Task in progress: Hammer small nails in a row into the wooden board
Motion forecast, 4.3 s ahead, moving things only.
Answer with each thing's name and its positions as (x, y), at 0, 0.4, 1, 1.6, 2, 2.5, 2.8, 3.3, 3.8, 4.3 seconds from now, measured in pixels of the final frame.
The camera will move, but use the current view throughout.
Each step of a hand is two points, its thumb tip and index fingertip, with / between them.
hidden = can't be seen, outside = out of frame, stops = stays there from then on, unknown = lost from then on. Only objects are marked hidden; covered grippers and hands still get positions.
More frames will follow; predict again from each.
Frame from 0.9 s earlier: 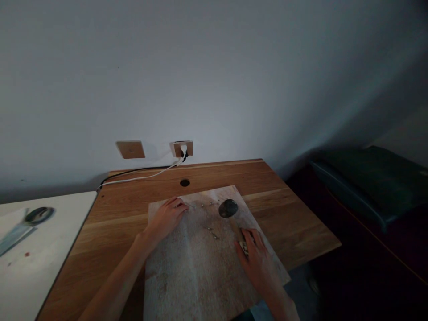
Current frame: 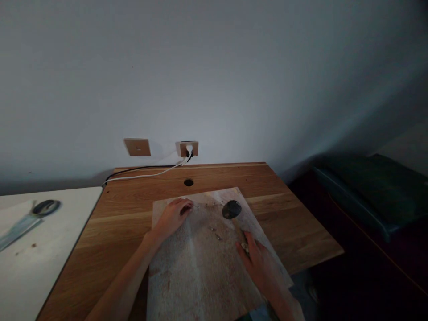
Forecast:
black-headed mallet with wooden handle: (237, 225) (211, 214) (204, 215) (215, 219) (234, 226) (233, 226) (233, 227) (234, 226) (228, 220) (196, 216)
left hand: (189, 209)/(193, 207) (187, 209)/(193, 202) (185, 211)/(193, 196) (187, 211)/(194, 198) (208, 228)/(217, 231) (180, 209)/(184, 207) (181, 209)/(185, 209) (182, 209)/(183, 210) (180, 211)/(187, 201) (178, 211)/(185, 199)
right hand: (239, 242)/(239, 233) (213, 233)/(214, 227) (207, 234)/(206, 225) (218, 237)/(218, 226) (235, 244)/(235, 233) (233, 245)/(233, 233) (233, 244)/(233, 233) (234, 244)/(234, 234) (228, 236)/(229, 228) (202, 233)/(201, 220)

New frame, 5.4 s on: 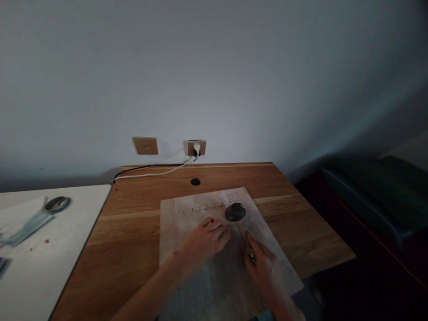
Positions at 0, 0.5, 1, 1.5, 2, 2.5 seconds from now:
black-headed mallet with wooden handle: (240, 227) (240, 227) (239, 227) (210, 223) (196, 218) (241, 238)
left hand: (220, 237)/(228, 235) (187, 215)/(193, 213) (182, 212)/(185, 212) (180, 213)/(185, 206) (180, 216)/(183, 198) (179, 215)/(184, 201)
right hand: (246, 248)/(243, 233) (243, 246)/(243, 234) (243, 246)/(242, 233) (217, 243)/(215, 227) (202, 235)/(201, 219) (240, 254)/(239, 238)

